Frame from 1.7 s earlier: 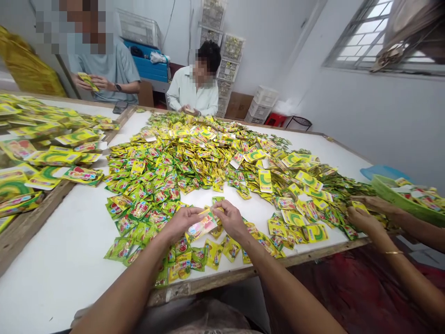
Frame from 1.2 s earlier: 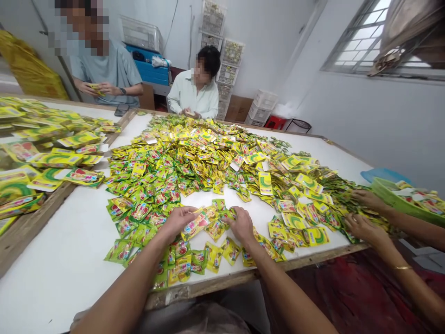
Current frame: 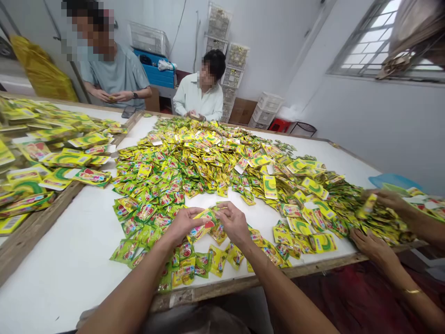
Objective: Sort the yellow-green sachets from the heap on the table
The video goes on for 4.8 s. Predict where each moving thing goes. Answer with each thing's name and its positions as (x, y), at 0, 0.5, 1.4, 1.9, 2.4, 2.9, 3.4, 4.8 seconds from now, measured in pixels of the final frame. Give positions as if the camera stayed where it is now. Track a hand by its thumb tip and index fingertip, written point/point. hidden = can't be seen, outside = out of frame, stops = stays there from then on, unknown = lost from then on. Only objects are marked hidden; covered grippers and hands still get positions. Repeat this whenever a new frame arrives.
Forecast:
large yellow-green pouch: (203, 224) (201, 226) (209, 212) (220, 219) (227, 228) (225, 230) (219, 228) (215, 235)
left hand: (211, 220)/(210, 215) (209, 214)/(210, 215) (207, 218)/(199, 199) (209, 226)/(208, 214) (217, 248)/(220, 223) (220, 241)/(214, 219) (218, 236)/(211, 211) (206, 243)/(208, 219)
right hand: (215, 212)/(215, 209) (204, 219)/(207, 208) (221, 208)/(227, 204) (227, 223)/(234, 213) (235, 234)/(238, 224) (234, 221)/(233, 222) (233, 215)/(233, 218) (225, 234)/(220, 246)

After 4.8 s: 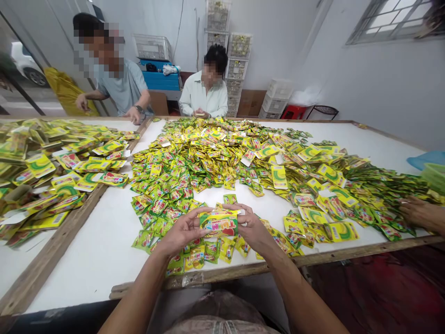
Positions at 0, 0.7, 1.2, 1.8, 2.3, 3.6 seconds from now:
left hand: (209, 230)/(211, 209) (206, 232)/(211, 213) (209, 232)/(213, 213) (208, 217)/(208, 210) (210, 222)/(209, 209) (214, 225)/(205, 212)
right hand: (228, 223)/(224, 233) (236, 230)/(236, 245) (234, 228)/(237, 240) (239, 221)/(234, 225) (227, 218)/(224, 222) unknown

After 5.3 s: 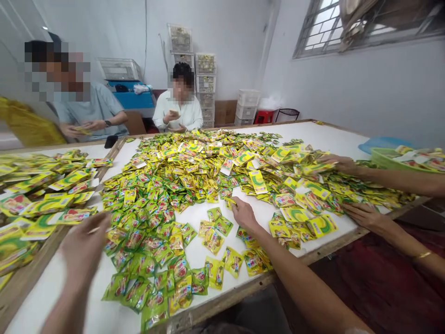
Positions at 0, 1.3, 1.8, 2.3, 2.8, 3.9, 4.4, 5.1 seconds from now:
bunch of small yellow sachets: (229, 201) (204, 225) (214, 215) (242, 192) (235, 223) (212, 222) (211, 224) hidden
large yellow-green pouch: hidden hidden hidden hidden (202, 234) (202, 237) (199, 241) (199, 244)
right hand: (232, 206)/(228, 201) (205, 225)/(207, 219) (212, 211)/(212, 212) (240, 194)/(242, 195) (232, 223)/(231, 222) (214, 216)/(219, 216) (213, 222)/(217, 224) (213, 231)/(215, 231)

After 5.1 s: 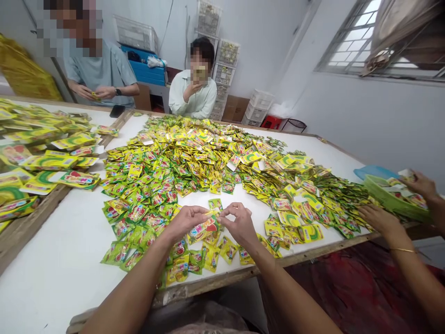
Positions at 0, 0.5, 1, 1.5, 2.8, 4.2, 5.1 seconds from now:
bunch of small yellow-green sachets: hidden hidden hidden hidden (217, 204) (242, 248) (223, 227)
right hand: (219, 218)/(220, 219) (208, 221)/(211, 220) (281, 204)/(290, 203) (254, 203)/(252, 195) (214, 204)/(214, 201) (242, 245)/(244, 247) (227, 230)/(226, 226)

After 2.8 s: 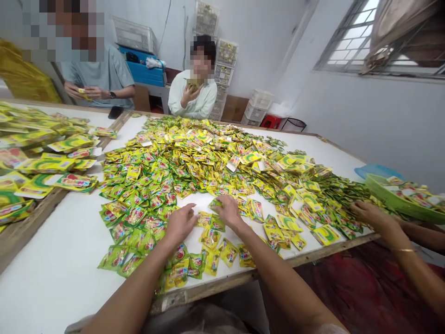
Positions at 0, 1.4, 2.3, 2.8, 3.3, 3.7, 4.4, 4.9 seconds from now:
bunch of small yellow-green sachets: (216, 205) (242, 250) (222, 229) (262, 212) (253, 221) (243, 216) (230, 212) (222, 216)
large yellow-green pouch: hidden hidden hidden hidden (212, 217) (215, 225) (213, 231) (210, 232)
left hand: (198, 214)/(196, 206) (234, 263)/(232, 247) (227, 231)/(221, 222) (220, 219)/(212, 220) (220, 219)/(216, 215) (220, 223)/(213, 225) stops
right hand: (214, 205)/(214, 203) (242, 247)/(244, 249) (226, 232)/(226, 228) (258, 208)/(261, 210) (249, 221)/(250, 218) (238, 216)/(240, 211) (230, 216)/(224, 209) (225, 219)/(220, 214)

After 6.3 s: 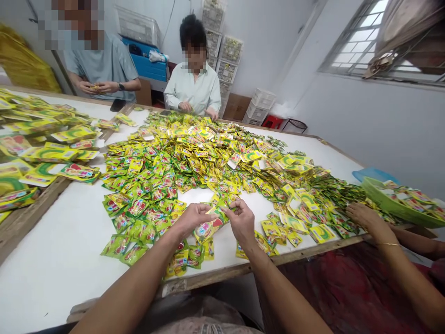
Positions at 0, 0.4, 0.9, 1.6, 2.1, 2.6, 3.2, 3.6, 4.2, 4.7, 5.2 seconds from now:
large yellow-green pouch: (211, 224) (209, 226) (210, 225) (208, 223) (185, 220) (140, 196) (89, 169) stops
small yellow sachet: hidden hidden hidden hidden hidden hidden (205, 209) (205, 196) (192, 192) (195, 198) (201, 207)
small green sachet: hidden hidden hidden hidden hidden hidden hidden hidden hidden (216, 197) (211, 208)
left hand: (221, 217)/(218, 216) (220, 215)/(218, 215) (220, 218)/(218, 215) (216, 210)/(216, 210) (192, 213)/(189, 213) unknown
right hand: (224, 207)/(231, 209) (224, 214)/(231, 217) (222, 217)/(225, 221) (210, 218)/(210, 220) (208, 203)/(204, 213) (220, 194)/(223, 185) (217, 206)/(215, 198) (222, 193)/(218, 194) (212, 207)/(210, 196) (216, 198)/(213, 195) (209, 212)/(209, 205)

